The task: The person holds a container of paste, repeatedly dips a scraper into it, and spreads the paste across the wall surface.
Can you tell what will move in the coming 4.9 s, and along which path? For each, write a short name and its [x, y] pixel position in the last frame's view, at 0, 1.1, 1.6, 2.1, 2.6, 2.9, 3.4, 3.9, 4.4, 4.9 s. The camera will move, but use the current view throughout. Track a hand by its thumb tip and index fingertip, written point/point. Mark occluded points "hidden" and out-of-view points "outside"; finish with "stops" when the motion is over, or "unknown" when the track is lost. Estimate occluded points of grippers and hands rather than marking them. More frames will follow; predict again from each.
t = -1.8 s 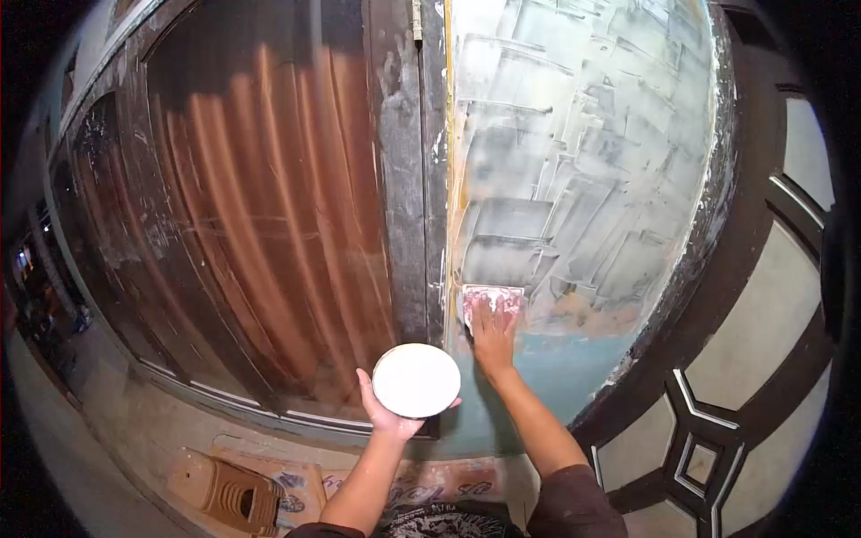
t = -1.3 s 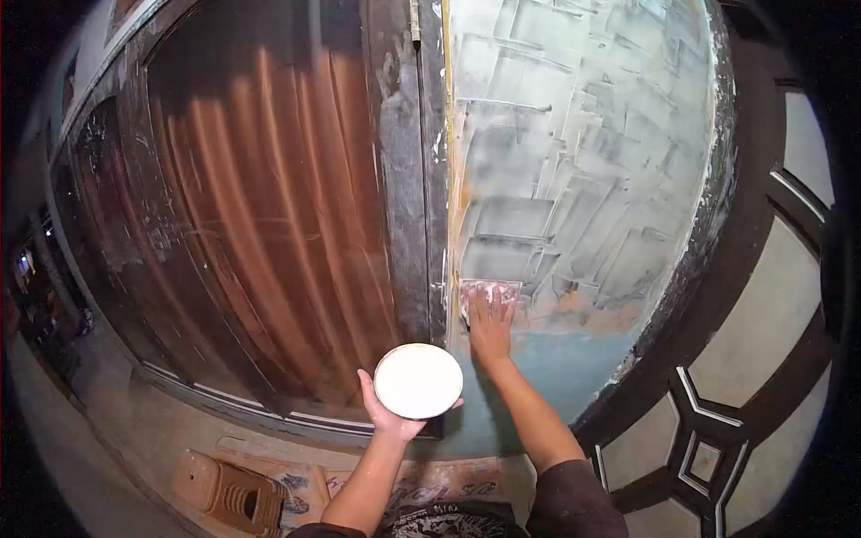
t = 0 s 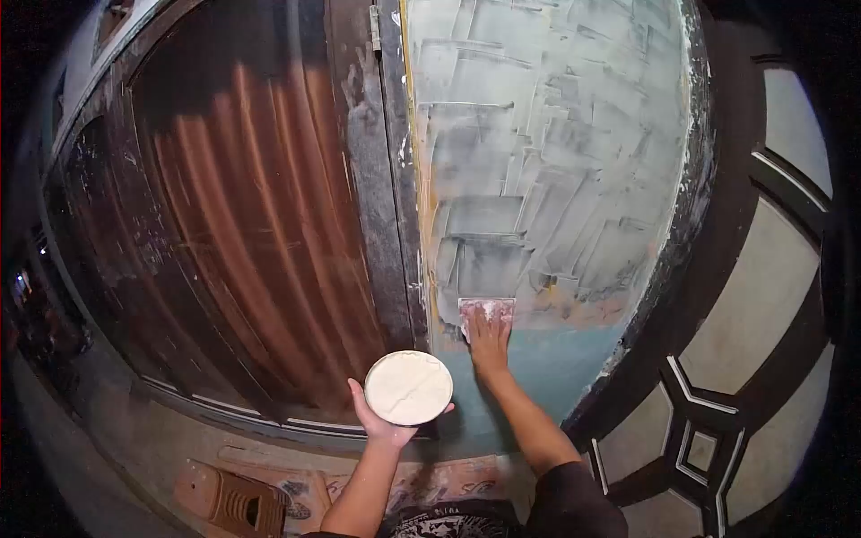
round container of white paste: [409, 389] [462, 413] [495, 410] [499, 409] [504, 407] [502, 397] [511, 369] [518, 376] [493, 385] [480, 394]
red plastic scraper: [486, 316] [529, 365] [547, 377] [557, 401] [564, 396] [556, 395] [567, 378] [592, 334] [501, 396] [484, 409]
left hand: [346, 380]/[400, 357] [400, 403]/[458, 381] [432, 398]/[493, 377] [434, 399]/[499, 375] [441, 397]/[503, 372] [435, 388]/[493, 364] [440, 359]/[502, 333] [447, 362]/[516, 336] [424, 364]/[496, 348] [413, 370]/[483, 359]
right hand: [473, 335]/[471, 311] [537, 385]/[533, 365] [550, 392]/[542, 376] [574, 409]/[564, 389] [585, 414]/[569, 400] [583, 411]/[563, 406] [598, 397]/[576, 390] [610, 336]/[602, 323] [534, 413]/[517, 398] [510, 439]/[485, 416]

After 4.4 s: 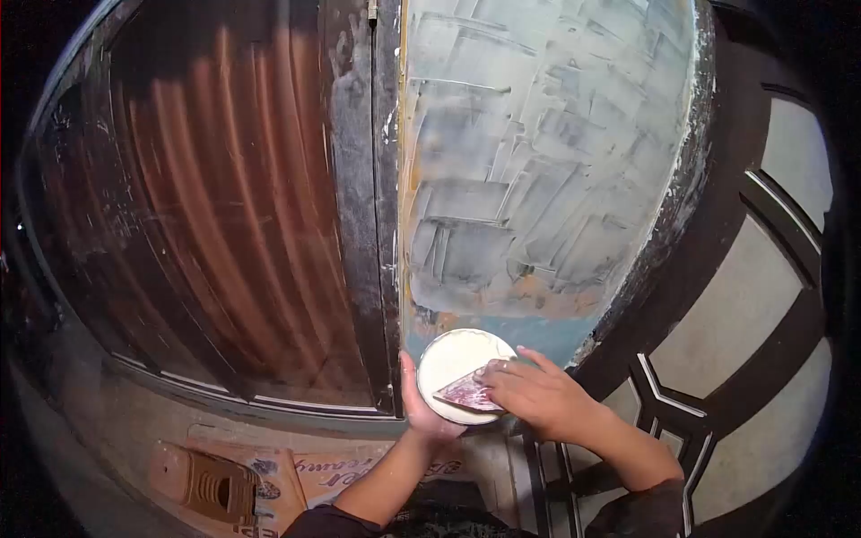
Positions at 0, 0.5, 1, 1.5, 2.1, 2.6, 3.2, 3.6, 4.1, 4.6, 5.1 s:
round container of white paste: [468, 377] [455, 386] [468, 386] [456, 379] [430, 371] [386, 371] [384, 375] [376, 384] [379, 385] [380, 382] [384, 379]
red plastic scraper: [478, 390] [461, 403] [485, 404] [504, 369] [500, 291] [467, 247] [467, 254] [451, 288] [451, 286] [449, 269] [445, 247]
left hand: [399, 353]/[473, 339] [387, 358]/[459, 349] [400, 357]/[471, 348] [387, 351]/[458, 337] [365, 350]/[429, 336] [324, 359]/[379, 338] [320, 366]/[376, 344] [312, 376]/[367, 352] [315, 375]/[369, 353] [316, 371]/[371, 349] [321, 368]/[376, 346]
right hand: [510, 408]/[495, 393] [485, 434]/[461, 411] [507, 431]/[486, 407] [522, 387]/[512, 359] [501, 318]/[499, 286] [450, 278]/[444, 250] [449, 293]/[445, 263] [438, 317]/[429, 290] [437, 309]/[429, 282] [433, 289]/[423, 260] [431, 278]/[420, 247]

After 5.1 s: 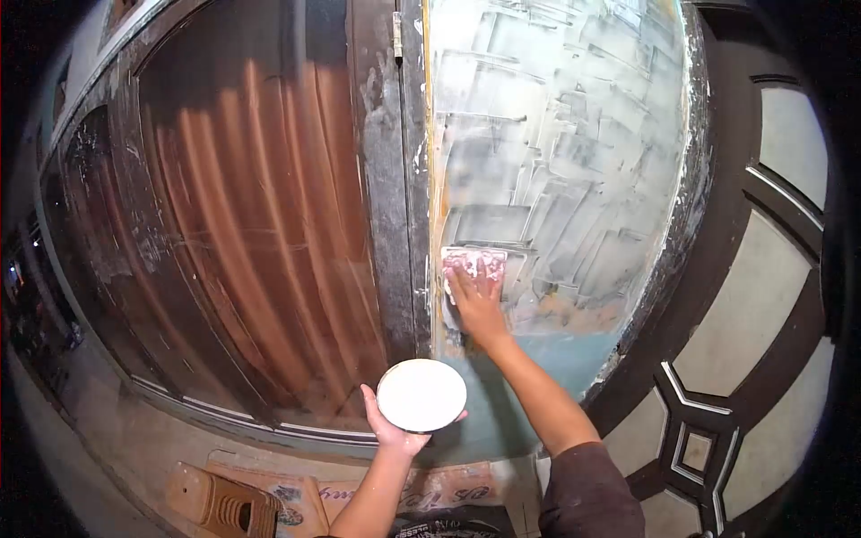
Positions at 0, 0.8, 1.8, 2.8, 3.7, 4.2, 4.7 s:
round container of white paste: [421, 395] [430, 400] [458, 413] [555, 394] [575, 397] [585, 390] [588, 388]
red plastic scraper: [474, 269] [487, 320] [526, 362] [594, 375] [623, 372] [639, 371] [616, 398]
left hand: [360, 386]/[412, 365] [369, 390]/[422, 370] [394, 395]/[457, 378] [499, 382]/[551, 365] [523, 388]/[572, 364] [533, 379]/[581, 357] [536, 377]/[584, 359]
right hand: [462, 299]/[450, 270] [477, 340]/[469, 315] [532, 377]/[526, 365] [612, 388]/[596, 369] [644, 392]/[630, 371] [656, 389]/[650, 363] [639, 413]/[622, 402]

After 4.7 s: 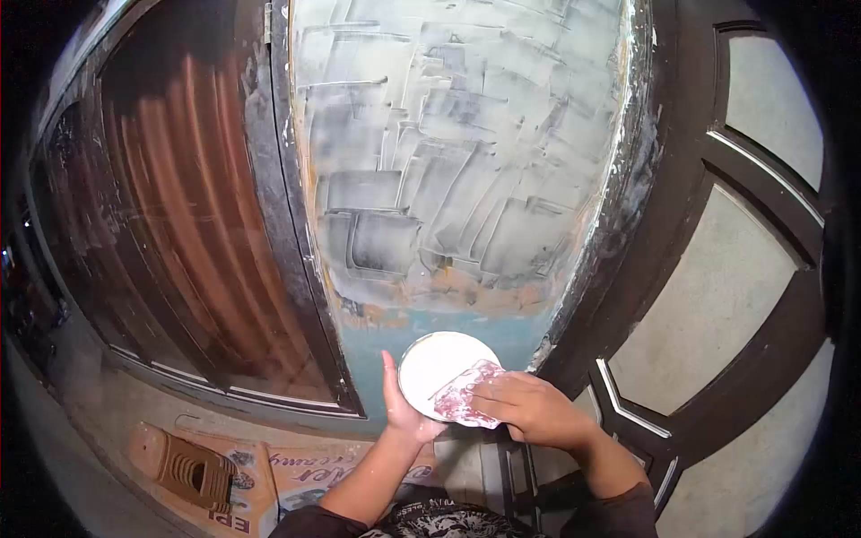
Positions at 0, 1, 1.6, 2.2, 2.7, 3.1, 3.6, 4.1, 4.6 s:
round container of white paste: [449, 377] [451, 369] [474, 348] [465, 284] [449, 244] [429, 202] [422, 203] stops
red plastic scraper: [474, 395] [474, 383] [538, 283] [531, 213] outside outside outside outside outside
left hand: [380, 353]/[450, 343] [382, 344]/[454, 332] [401, 316]/[477, 305] [392, 250]/[474, 243] [370, 208]/[458, 203] [343, 175]/[428, 166] [344, 180]/[429, 169] [344, 187]/[427, 175] [351, 182]/[431, 174]
right hand: [510, 420]/[474, 403] [519, 408]/[480, 387] [554, 305]/[546, 277] [552, 221]/[542, 200] outside outside outside [524, 8]/outside [529, 15]/outside

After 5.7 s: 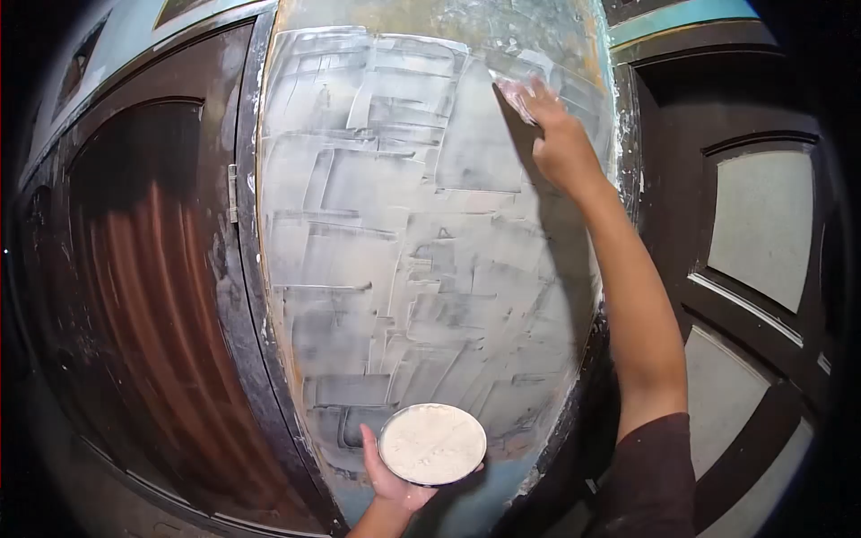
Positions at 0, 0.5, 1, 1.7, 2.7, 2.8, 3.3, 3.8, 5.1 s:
round container of white paste: [432, 445] [433, 448] [446, 457] [441, 457] [446, 466] [450, 466] [460, 484] [469, 502] [448, 521]
red plastic scraper: [521, 97] [493, 328] [511, 416] [494, 464] [543, 440] [544, 434] [520, 441] [529, 433] [539, 516]
left hand: [358, 427]/[433, 410] [357, 432]/[430, 413] [370, 434]/[444, 420] [366, 437]/[436, 421] [377, 446]/[444, 433] [382, 445]/[449, 433] unknown
right hand: [546, 138]/[522, 87] [520, 364]/[497, 325] [525, 429]/[507, 410] [513, 482]/[498, 466] [550, 456]/[545, 435] [555, 444]/[555, 414] [533, 435]/[517, 425] [545, 434]/[535, 421] [554, 503]/[540, 494]

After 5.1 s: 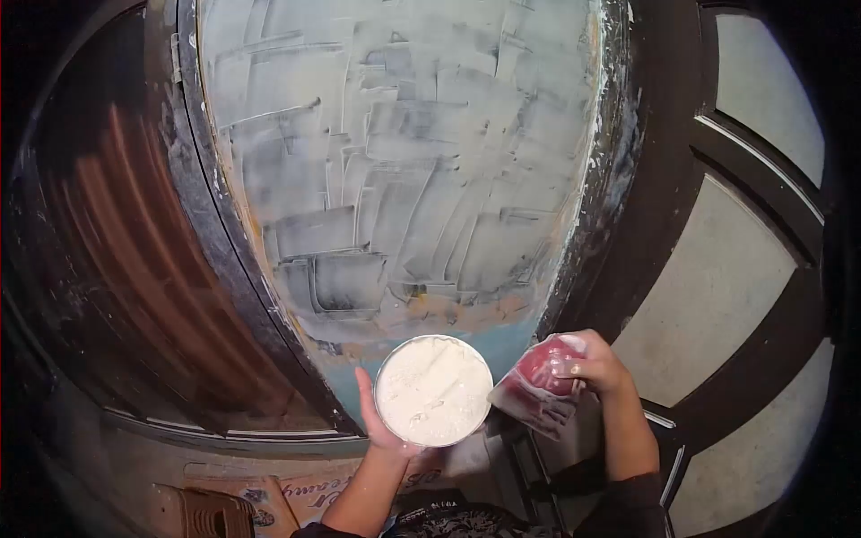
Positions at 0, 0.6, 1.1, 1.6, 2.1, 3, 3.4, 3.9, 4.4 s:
round container of white paste: [433, 390] [435, 390] [446, 370] [450, 365] [457, 359] [487, 348] [503, 325] [499, 292] [494, 263]
red plastic scraper: [541, 386] [548, 333] [471, 377] [476, 376] [481, 372] [549, 307] [570, 238] [562, 142] outside
left hand: [356, 371]/[426, 350] [357, 369]/[434, 349] [370, 351]/[446, 334] [376, 346]/[451, 329] [381, 338]/[459, 323] [411, 316]/[490, 300] [423, 293]/[505, 274] [409, 266]/[498, 246] [391, 238]/[493, 211]
right hand: [558, 368]/[541, 355] [565, 317]/[552, 303] [508, 394]/[482, 379] [509, 393]/[487, 386] [518, 390]/[492, 383] [568, 313]/[555, 296] [595, 245]/[579, 221] [597, 147]/[577, 129] outside

